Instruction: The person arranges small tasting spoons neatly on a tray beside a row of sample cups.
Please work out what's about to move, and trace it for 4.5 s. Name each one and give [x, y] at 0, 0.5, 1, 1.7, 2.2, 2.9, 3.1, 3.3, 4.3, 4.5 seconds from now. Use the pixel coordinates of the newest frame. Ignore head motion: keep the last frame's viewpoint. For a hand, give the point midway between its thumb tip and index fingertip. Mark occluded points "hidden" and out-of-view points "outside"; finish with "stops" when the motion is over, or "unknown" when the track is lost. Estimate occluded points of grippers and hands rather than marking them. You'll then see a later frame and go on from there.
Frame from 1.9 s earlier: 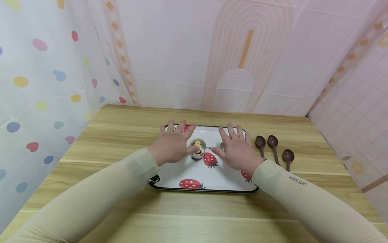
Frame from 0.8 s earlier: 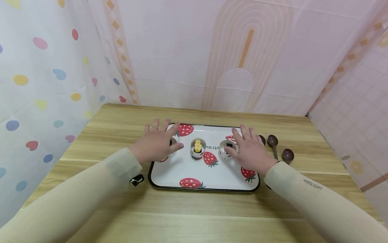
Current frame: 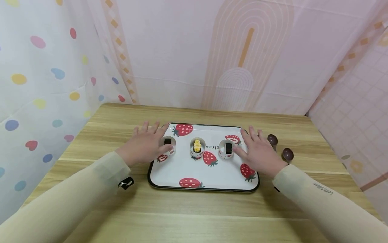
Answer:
left hand: [162, 134] [157, 136] [151, 139] [148, 149] [148, 157] [149, 162] stops
right hand: [229, 138] [236, 140] [247, 142] [262, 149] [273, 157] [280, 169] [278, 169] [278, 170] [276, 174] [276, 174]

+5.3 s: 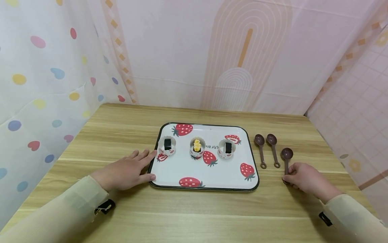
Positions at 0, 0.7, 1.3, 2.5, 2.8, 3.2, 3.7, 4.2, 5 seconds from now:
brown plastic spoon: [286, 164] [285, 161] [278, 153] [250, 146] [244, 145] [233, 145] [216, 146] [201, 145] [184, 151]
right hand: [274, 177] [274, 175] [266, 169] [239, 161] [234, 160] [223, 160] [208, 161] [193, 162] [175, 169]

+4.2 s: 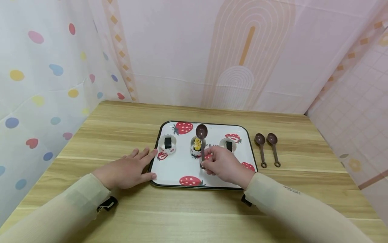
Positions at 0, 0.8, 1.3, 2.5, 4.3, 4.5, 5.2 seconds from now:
brown plastic spoon: [202, 144] [184, 150] stops
right hand: [193, 161] [175, 168] [172, 168] [173, 169] [174, 171] [175, 171] [177, 166]

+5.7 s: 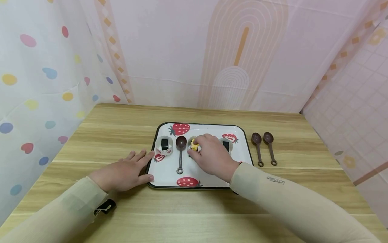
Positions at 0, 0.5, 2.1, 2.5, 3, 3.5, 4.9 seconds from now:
right hand: [182, 150] [192, 142] [210, 140] [215, 140] [223, 140] [232, 139] [254, 143]

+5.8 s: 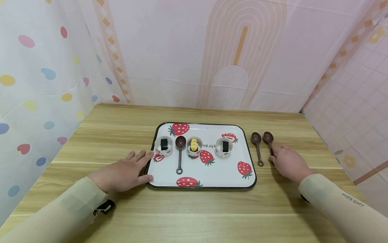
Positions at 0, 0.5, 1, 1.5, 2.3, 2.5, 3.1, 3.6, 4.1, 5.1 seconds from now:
brown plastic spoon: [270, 147] [270, 147] [270, 147] [272, 148] [273, 147] [272, 145] [269, 141] [264, 139] [255, 138] [234, 139]
right hand: [261, 152] [262, 158] [263, 160] [263, 160] [264, 160] [263, 159] [258, 157] [253, 155] [245, 156] [227, 159]

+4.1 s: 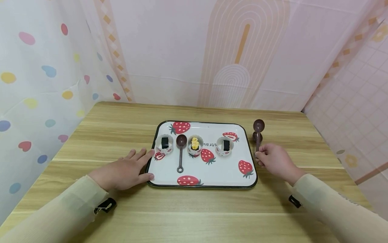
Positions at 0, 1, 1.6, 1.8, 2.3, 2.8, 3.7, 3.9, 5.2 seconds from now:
brown plastic spoon: [258, 138] [238, 140] [229, 142] [227, 142] [218, 144] [215, 145] [211, 149] stops
right hand: [246, 155] [228, 158] [220, 160] [218, 160] [211, 163] [206, 165] [203, 167] stops

